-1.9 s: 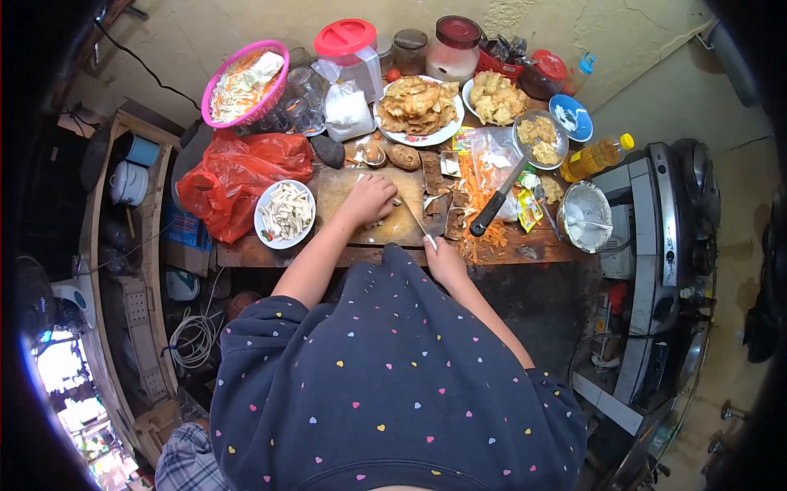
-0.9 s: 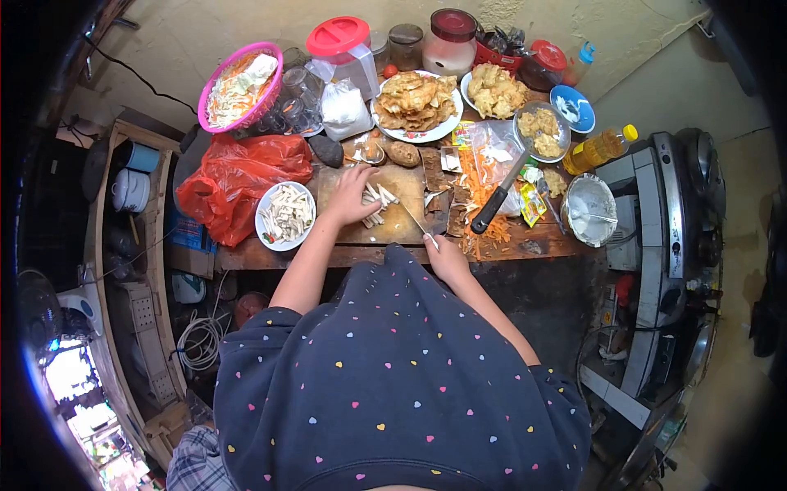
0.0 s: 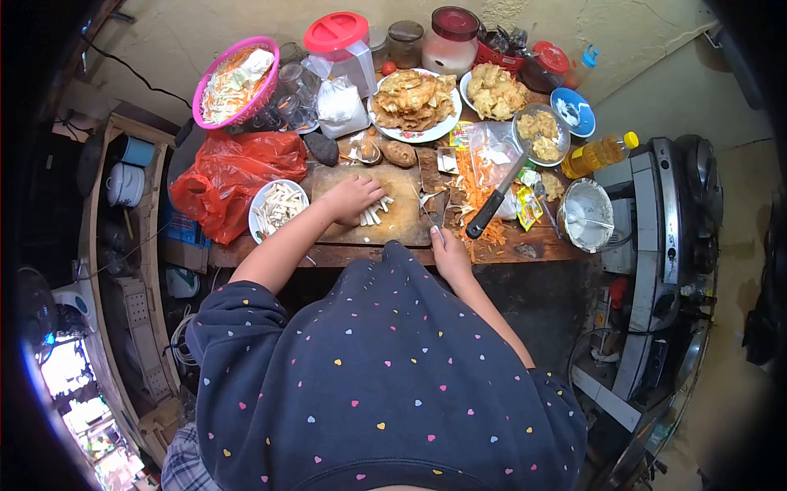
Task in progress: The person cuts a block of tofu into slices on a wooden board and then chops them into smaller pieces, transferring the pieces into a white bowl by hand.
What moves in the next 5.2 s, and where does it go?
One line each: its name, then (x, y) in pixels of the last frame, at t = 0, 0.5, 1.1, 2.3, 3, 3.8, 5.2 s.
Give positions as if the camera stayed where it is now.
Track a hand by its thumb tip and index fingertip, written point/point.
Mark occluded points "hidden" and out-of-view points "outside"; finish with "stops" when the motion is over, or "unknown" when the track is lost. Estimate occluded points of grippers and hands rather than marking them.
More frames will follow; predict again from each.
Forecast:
kitchen knife with a pale handle: (441, 216) (439, 216) (436, 219) (418, 221) (403, 209) (368, 210) (362, 222)
bunch of white tofu strips: (374, 210) (376, 216) (380, 213) (373, 194) (264, 212) (271, 206) hidden
left hand: (358, 215)/(382, 193) (360, 226)/(386, 197) (369, 220)/(381, 199) (370, 208)/(368, 187) (269, 212)/(254, 200) (276, 211)/(268, 193) (279, 215)/(281, 201)
right hand: (433, 231)/(433, 237) (432, 230)/(434, 236) (428, 234)/(432, 244) (424, 238)/(430, 248) (406, 224)/(410, 232) (374, 226)/(383, 229) (373, 236)/(382, 238)

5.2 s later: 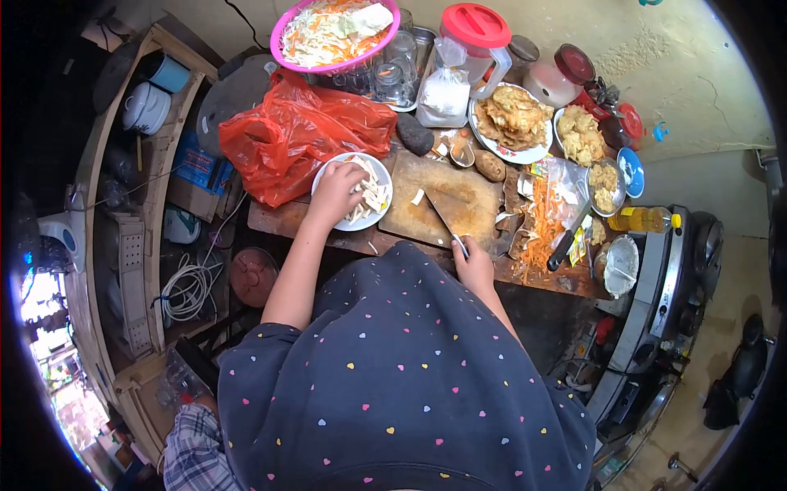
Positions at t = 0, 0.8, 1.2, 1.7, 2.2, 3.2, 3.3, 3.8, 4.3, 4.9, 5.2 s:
kitchen knife with a pale handle: (445, 225) (451, 224) (452, 223) (455, 223) (448, 223) (445, 223) (445, 223) (445, 223) (446, 224) (474, 228) (470, 225)
white tofu block: hidden hidden hidden hidden hidden hidden hidden (361, 189) (361, 186) (445, 201) (445, 201)
left hand: (359, 194)/(366, 179) (348, 185)/(349, 164) (353, 203)/(364, 174) (352, 202)/(353, 181) (358, 206)/(355, 191) (353, 201)/(350, 182) (354, 202)/(351, 183) (357, 210)/(352, 182) (360, 204)/(347, 180) (427, 208)/(425, 194) (416, 205)/(418, 200)
right hand: (456, 243)/(460, 246) (460, 245)/(464, 248) (462, 243)/(465, 245) (463, 243)/(467, 246) (457, 243)/(461, 245) (456, 242)/(460, 245) (456, 243)/(460, 246) (455, 244)/(459, 247) (455, 244)/(460, 245) (479, 248)/(479, 252) (474, 245)/(475, 247)

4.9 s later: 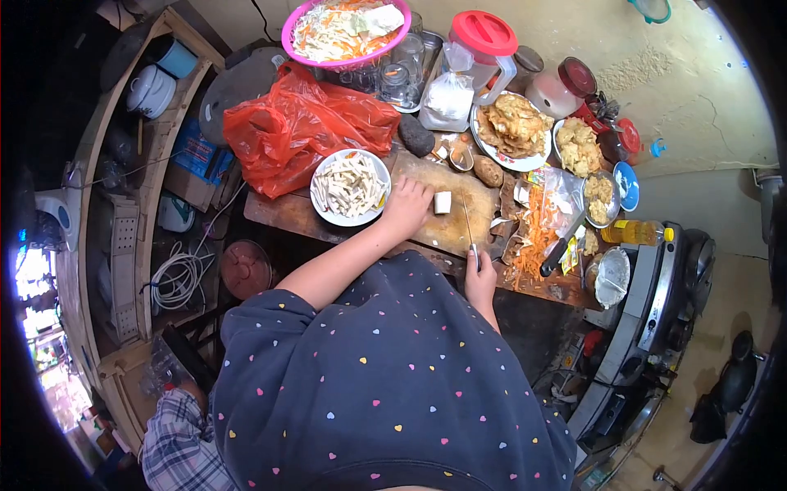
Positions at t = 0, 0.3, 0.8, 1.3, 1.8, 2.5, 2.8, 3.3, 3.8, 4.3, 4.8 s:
kitchen knife with a pale handle: (470, 231) (466, 228) (464, 225) (460, 224) (458, 222) (459, 222) (466, 222) (464, 217) (458, 220) (461, 229) (456, 236)
left hand: (424, 208)/(423, 194) (413, 205)/(415, 200) (416, 197)/(413, 192) (365, 200)/(337, 164) (367, 204)/(363, 175) (431, 209)/(428, 184) (449, 220)/(451, 196) (450, 207)/(449, 190) (446, 201)/(443, 194) (481, 200)/(480, 182) (491, 222)/(490, 210)
right hand: (473, 251)/(473, 255) (469, 248)/(470, 250) (467, 245)/(467, 245) (463, 244)/(464, 246) (460, 241)/(462, 243) (461, 244)/(461, 253) (463, 244)/(462, 257) (463, 245)/(464, 250) (465, 241)/(462, 251) (464, 236)/(462, 247) (458, 237)/(456, 249)

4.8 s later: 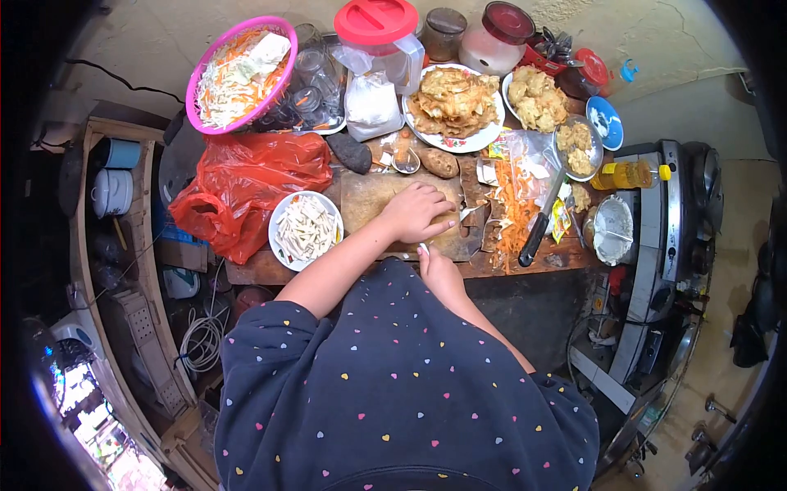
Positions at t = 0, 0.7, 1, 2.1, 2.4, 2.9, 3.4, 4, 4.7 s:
kitchen knife with a pale handle: (421, 247) (422, 245) (410, 223) (419, 233) (417, 236) (419, 246) (418, 245) (427, 259) (417, 247)
left hand: (451, 225)/(449, 209) (450, 224)/(449, 210) (461, 251)/(463, 240) (399, 229)/(395, 212) (400, 236)/(397, 224) (402, 238)/(401, 230) (403, 236)/(401, 223) (453, 239)/(456, 225) (401, 236)/(396, 222)
right hand: (421, 249)/(427, 258) (421, 246)/(424, 253) (418, 256)/(422, 244) (429, 255)/(428, 266) (425, 260)/(427, 266) (427, 269)/(430, 273) stops

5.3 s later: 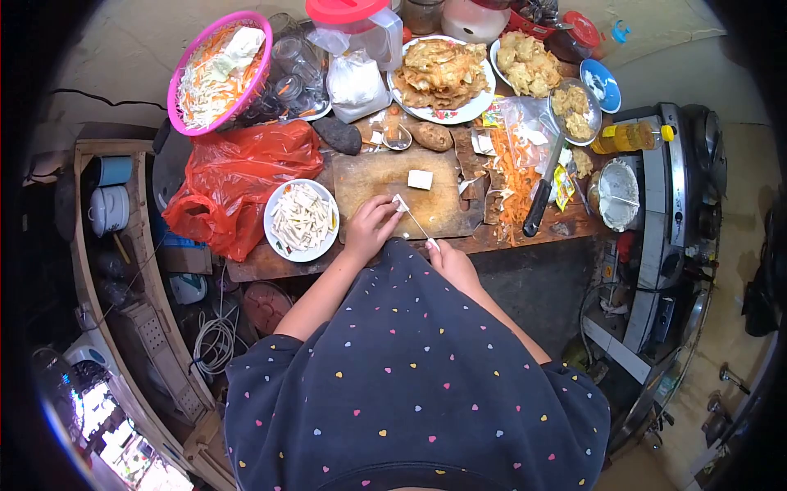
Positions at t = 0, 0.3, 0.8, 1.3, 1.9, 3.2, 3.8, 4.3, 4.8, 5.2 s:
left hand: (398, 216)/(395, 205) (399, 203)/(394, 191) (453, 206)/(447, 198) (450, 204)/(448, 194) (446, 205)/(448, 192) (399, 214)/(397, 204) (396, 214)/(394, 208) (397, 215)/(395, 209) (395, 208)/(391, 204) (445, 200)/(435, 200)

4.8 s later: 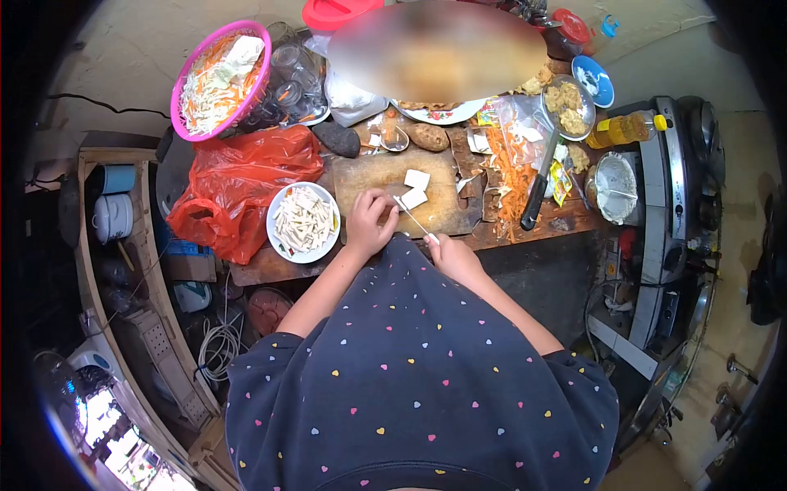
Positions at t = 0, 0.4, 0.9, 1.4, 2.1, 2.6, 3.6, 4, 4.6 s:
left hand: (394, 207)/(390, 203) (442, 198)/(433, 199) (441, 201)/(429, 203) (440, 205)/(432, 200) (397, 194)/(393, 184) (395, 214)/(391, 205) (395, 216)/(390, 209) (395, 216)/(390, 210) (435, 195)/(428, 191)

